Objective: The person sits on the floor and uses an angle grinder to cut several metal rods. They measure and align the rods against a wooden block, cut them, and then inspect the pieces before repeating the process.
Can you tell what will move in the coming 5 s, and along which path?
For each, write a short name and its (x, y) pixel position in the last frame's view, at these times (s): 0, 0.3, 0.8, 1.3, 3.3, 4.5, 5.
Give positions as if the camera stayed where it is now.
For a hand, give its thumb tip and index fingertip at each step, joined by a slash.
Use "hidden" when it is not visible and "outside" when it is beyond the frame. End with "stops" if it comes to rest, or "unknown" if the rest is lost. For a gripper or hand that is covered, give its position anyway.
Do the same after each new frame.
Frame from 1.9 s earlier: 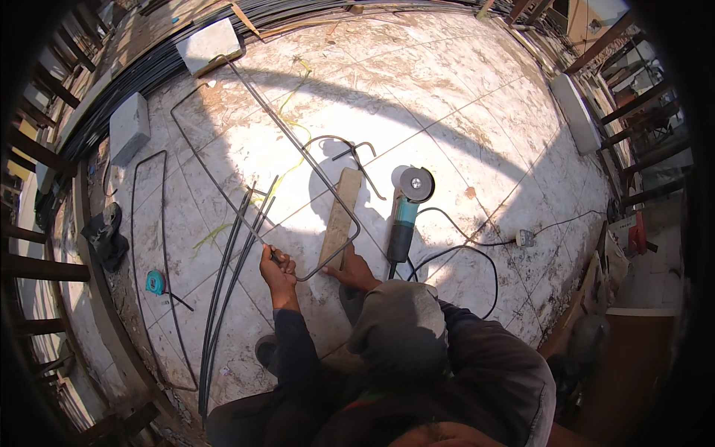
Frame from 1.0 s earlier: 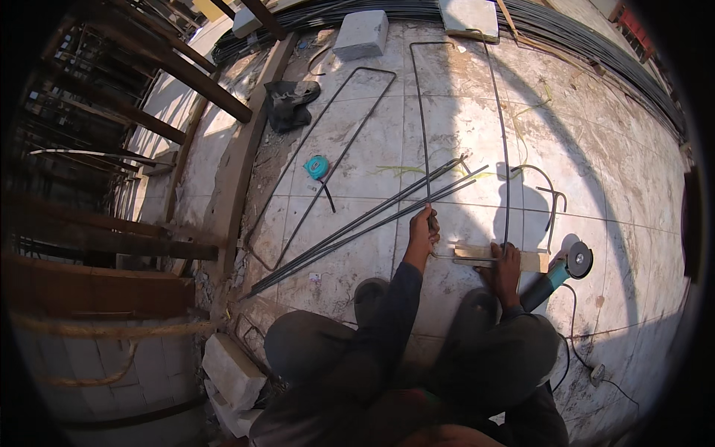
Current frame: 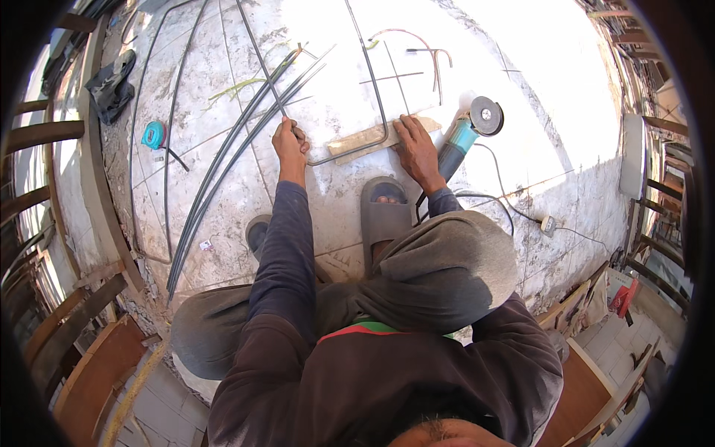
wooden block: (380, 136) (382, 133) (391, 126) (384, 133) (401, 140) stops
teal angle grinder: (465, 136) (465, 136) (465, 136) (465, 136) (548, 170) (471, 168) (481, 180)
bent steel rod: (263, 65) (257, 39) (272, 55) (274, 59) (275, 85) stops
left hand: (284, 117)/(295, 123) (294, 117)/(305, 125) (305, 111)/(314, 115) (303, 115)/(313, 116) (489, 215)/(491, 170) (450, 232)/(455, 217) (460, 221)/(454, 212)
right hand: (405, 144)/(399, 123) (412, 138)/(403, 117) (407, 121)/(406, 101) (421, 140)/(415, 110) (508, 167)/(532, 176) (494, 176)/(462, 163) (473, 176)/(466, 168)

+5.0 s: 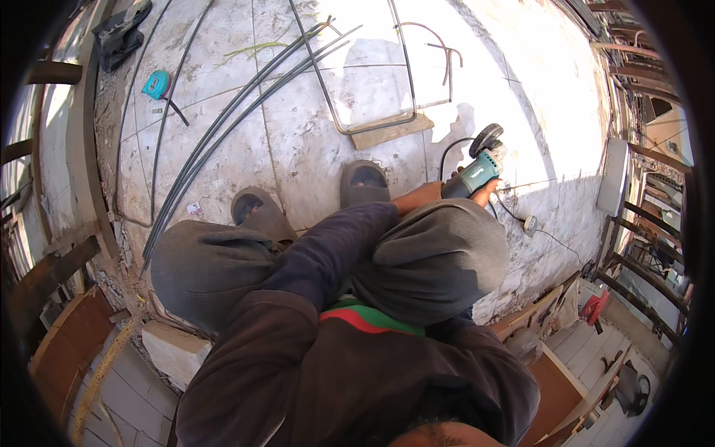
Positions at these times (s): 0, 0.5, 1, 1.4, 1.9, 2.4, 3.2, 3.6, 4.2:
teal angle grinder: (478, 170) (473, 149) (454, 151) (449, 148) (448, 148) (446, 143) (447, 140) (447, 147) (447, 136)
bent steel rod: (309, 51) (309, 51) (314, 71) stops
left hand: (458, 204)/(451, 197) (426, 152)/(413, 150) (338, 113)/(341, 117) (344, 119)/(343, 121) stops
right hand: (474, 163)/(466, 157) (459, 160)/(468, 152) (447, 173)/(454, 156) (443, 173)/(449, 158) (442, 172)/(449, 160) (440, 166)/(446, 154) (442, 165)/(448, 155) (441, 174)/(447, 162) (442, 161)/(450, 149)

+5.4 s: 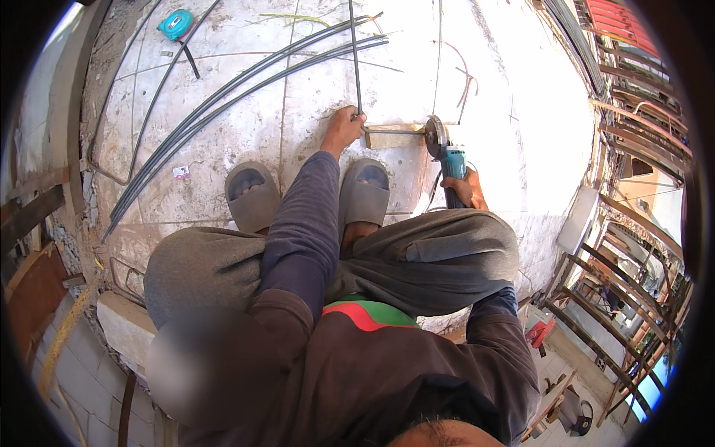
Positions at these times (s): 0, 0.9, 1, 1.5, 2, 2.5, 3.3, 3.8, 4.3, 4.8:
bent steel rod: (355, 54) (352, 16) (349, 16) (355, 48) (354, 50) (359, 56) stops

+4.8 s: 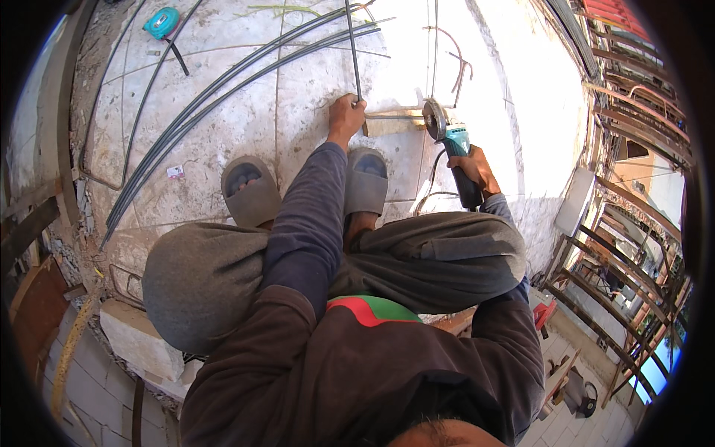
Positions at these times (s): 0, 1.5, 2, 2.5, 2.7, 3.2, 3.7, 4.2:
teal angle grinder: (455, 140) (456, 138) (457, 136) (456, 137) (458, 138) (478, 160) (481, 163) (488, 150)
bent steel rod: (353, 45) (351, 40) (352, 40) (353, 41) (353, 41) (352, 45) (347, 10) (347, 9)
right hand: (451, 163)/(455, 154) (454, 161)/(456, 155) (454, 159)/(456, 153) (454, 159)/(458, 155) (455, 163)/(459, 156) (469, 169)/(478, 163) (463, 163)/(453, 164) (475, 141)/(457, 139)

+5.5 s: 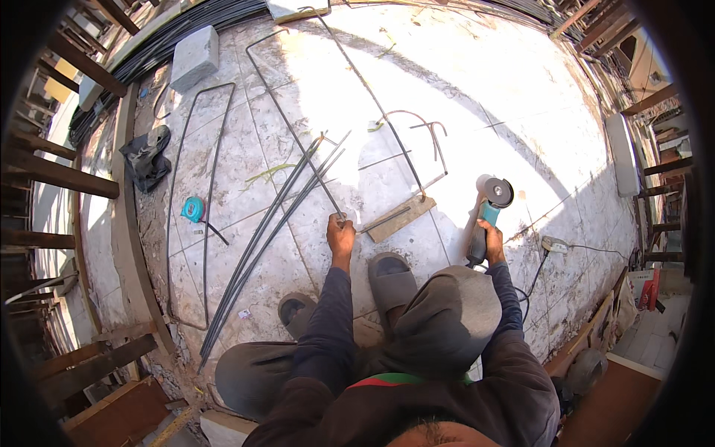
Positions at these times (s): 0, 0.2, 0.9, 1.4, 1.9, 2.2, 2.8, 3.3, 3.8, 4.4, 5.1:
bent steel rod: (290, 129) (277, 137) (283, 140) (269, 129) (264, 135) (234, 147) (264, 135) (258, 171) (323, 85) outside (354, 184)
bent steel rod: (374, 98) (374, 98) (374, 98) (374, 98) (379, 107) (383, 88) (261, 254) (251, 244) stops
left hand: (346, 220)/(346, 217) (323, 218)/(327, 216) (306, 200)/(317, 200) (292, 196)/(304, 200) (282, 201)/(291, 205) (258, 201)/(267, 203) (282, 181)/(292, 191) (272, 194)/(279, 193) (348, 175)/(351, 173) (383, 157)/(379, 144) (233, 202)/(242, 205)
right hand: (481, 221)/(480, 223) (478, 209)/(480, 211) (478, 212)/(486, 215) (489, 205)/(497, 206) (397, 140)/(400, 138) (431, 119)/(440, 130) (374, 175)/(395, 170) (329, 160)/(329, 149) (340, 50)/(313, 57) (415, 41)/(420, 63) (352, 189)/(363, 183)

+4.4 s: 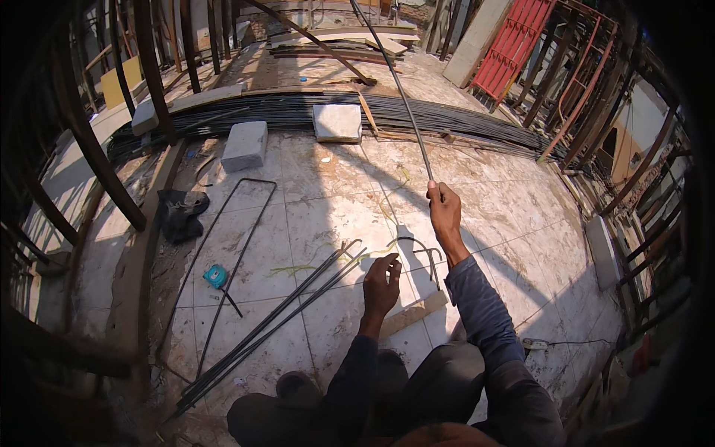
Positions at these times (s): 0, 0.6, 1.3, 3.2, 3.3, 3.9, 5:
bent steel rod: (422, 151) (370, 286) (358, 276) (348, 321) (346, 325) (344, 291) (351, 329)
left hand: (398, 265)/(396, 255) (267, 277)/(269, 284) (305, 270)/(296, 271) (193, 326)/(208, 327) (197, 336)/(212, 339) (183, 307)/(191, 310) (209, 344)/(229, 349)
right hand: (431, 183)/(431, 199) (368, 289)/(377, 286) (405, 281)/(412, 275) (363, 323)/(371, 318) (363, 326)/(371, 321) (363, 289)/(372, 289) (376, 329)/(378, 318)

